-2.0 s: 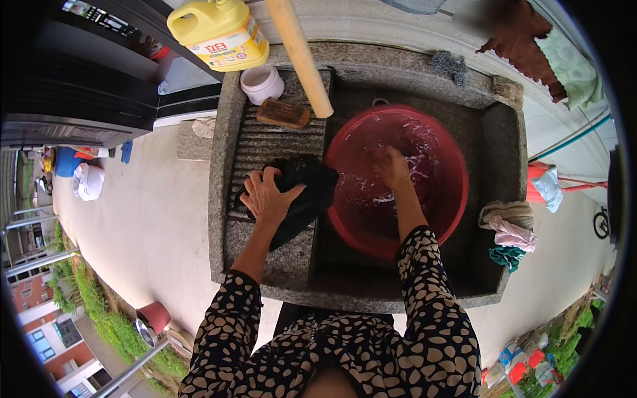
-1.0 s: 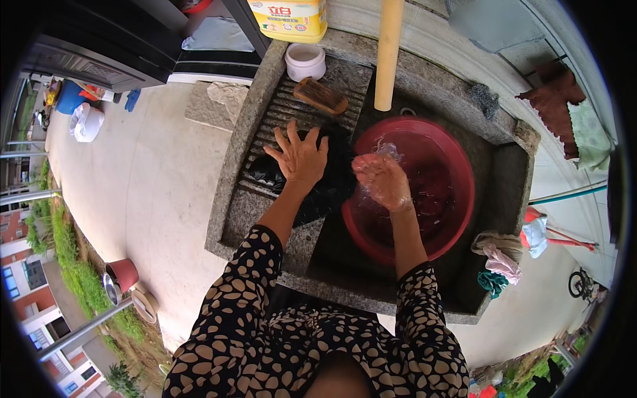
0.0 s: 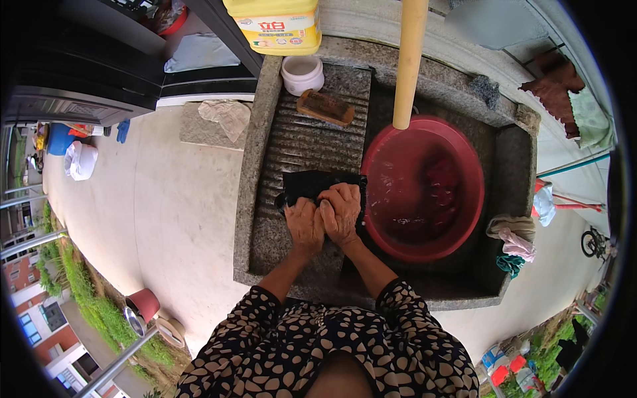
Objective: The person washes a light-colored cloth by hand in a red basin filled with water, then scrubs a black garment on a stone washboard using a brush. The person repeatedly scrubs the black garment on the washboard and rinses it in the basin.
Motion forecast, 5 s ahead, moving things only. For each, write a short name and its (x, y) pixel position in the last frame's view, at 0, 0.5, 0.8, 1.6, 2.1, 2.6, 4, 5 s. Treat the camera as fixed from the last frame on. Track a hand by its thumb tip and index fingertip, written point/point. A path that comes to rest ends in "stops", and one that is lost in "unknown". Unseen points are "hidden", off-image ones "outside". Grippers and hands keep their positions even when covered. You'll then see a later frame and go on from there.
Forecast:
black garment: (320, 189) (322, 193) (321, 188) (319, 185) (325, 195) (323, 203) (330, 186) (416, 200)
left hand: (320, 197)/(315, 202) (321, 185)/(316, 179) (321, 158)/(314, 157) (314, 154)/(309, 153) (318, 154)/(312, 159) (320, 170)/(313, 176) (322, 157)/(312, 160) (388, 215)/(385, 200)
right hand: (321, 194)/(323, 190) (328, 181)/(332, 171) (325, 163)/(333, 156) (332, 154)/(338, 153) (331, 160)/(336, 166) (324, 179)/(329, 181) (337, 156)/(348, 155) (490, 163)/(489, 158)

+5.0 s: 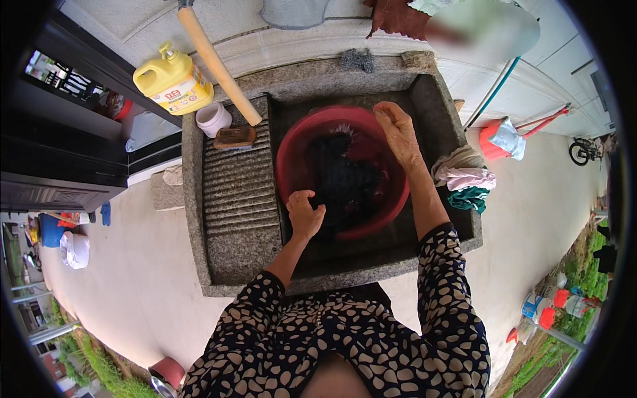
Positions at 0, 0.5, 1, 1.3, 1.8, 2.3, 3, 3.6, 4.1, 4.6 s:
black garment: (340, 184) (330, 186) (338, 184) (338, 192) (356, 174) (339, 162) (332, 165) (327, 185) (331, 191) (332, 167)
left hand: (320, 207)/(312, 196) (325, 184)/(304, 174) (316, 184)/(310, 170) (318, 203)/(314, 185) (297, 177)/(295, 169) (304, 140)/(292, 140) (311, 145)/(328, 143) (310, 160)/(323, 162) (310, 164)/(306, 155) (299, 149)/(317, 146)
right hand: (373, 116)/(371, 112) (326, 160)/(323, 139) (356, 165)/(356, 156) (357, 197)/(361, 177) (436, 171)/(428, 151) (365, 131)/(375, 122) (303, 179)/(300, 164) (315, 142)/(323, 149) (342, 149)/(340, 138) (293, 166)/(295, 156)

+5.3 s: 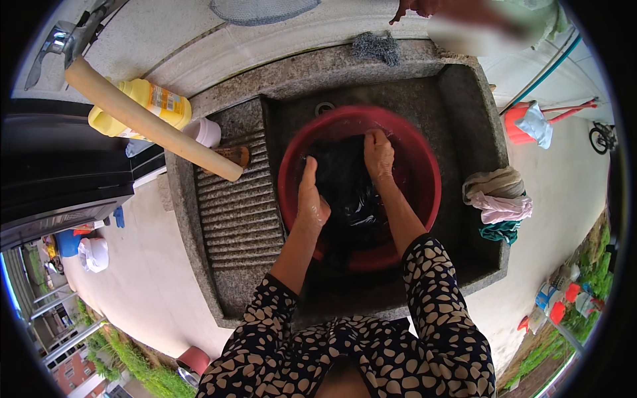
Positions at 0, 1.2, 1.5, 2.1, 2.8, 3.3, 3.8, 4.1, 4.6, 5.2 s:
black garment: (344, 189) (351, 199) (344, 198) (348, 195) (366, 140) (343, 188) (358, 207) (335, 267) (173, 247) (273, 246)
left hand: (309, 160)/(324, 157) (291, 185)/(308, 177) (306, 172)/(325, 167) (318, 180)/(313, 173) (158, 88)/(150, 79) (328, 217)/(333, 211) (321, 202)/(307, 187) (284, 214)/(246, 170) (54, 305)/(56, 269) (224, 296)/(199, 292)
right hand: (367, 132)/(366, 133) (296, 181)/(306, 181) (341, 148)/(348, 146) (365, 159)/(365, 144) (490, 68)/(487, 8) (375, 195)/(366, 188) (398, 186)/(388, 164) (324, 289)/(185, 156) (313, 229)/(307, 209) (343, 169)/(327, 147)

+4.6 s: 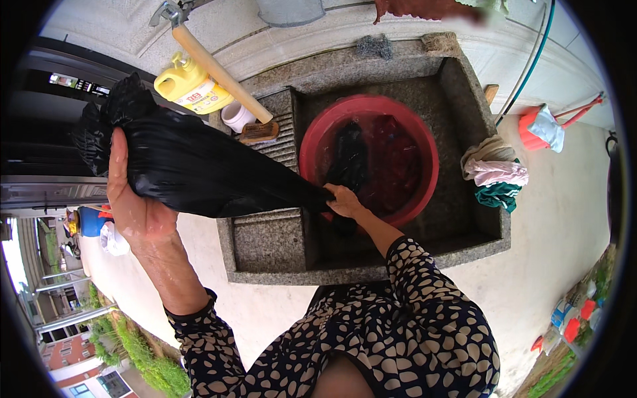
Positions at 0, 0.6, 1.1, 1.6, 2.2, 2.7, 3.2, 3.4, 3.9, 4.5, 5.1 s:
black garment: (214, 169) (295, 203) (301, 209) (311, 190) (339, 187) (341, 181) (287, 213) (282, 211) (298, 214) (290, 208) (320, 208)
left hand: (116, 142)/(135, 121) (243, 248)/(220, 244) (349, 179)/(339, 165) (310, 160)/(329, 156) (333, 156)/(343, 164) (326, 153)/(338, 156) (316, 160)/(330, 158) (319, 161)/(334, 158) (348, 179)/(334, 164) (315, 160)/(333, 156) (318, 182)/(307, 166)
right hand: (332, 199)/(328, 182) (360, 145)/(347, 124) (362, 153)/(360, 136) (296, 190)/(304, 186) (341, 132)/(347, 128) (351, 154)/(352, 139) (310, 138)/(320, 145) (312, 154)/(319, 155) (360, 176)/(362, 158) (299, 168)/(311, 172) (360, 191)/(341, 179)

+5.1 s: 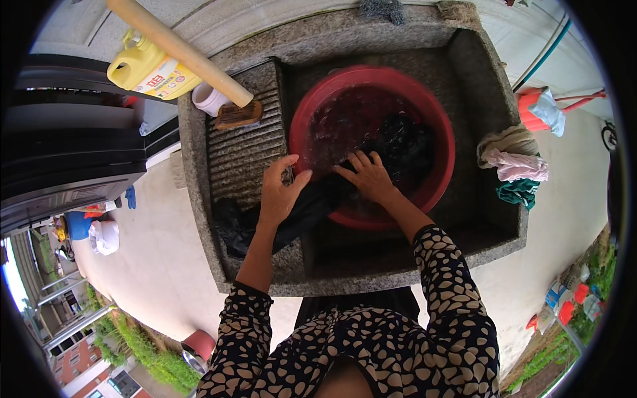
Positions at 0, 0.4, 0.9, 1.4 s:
black garment: (314, 201) (313, 194) (248, 182) (271, 193)
left hand: (311, 175)/(296, 156) (305, 202)/(291, 188) (267, 217)/(263, 197) (281, 218)/(239, 188)
right hand: (358, 178)/(336, 166) (358, 179)/(344, 157) (260, 163)/(208, 148) (255, 164)/(252, 144)

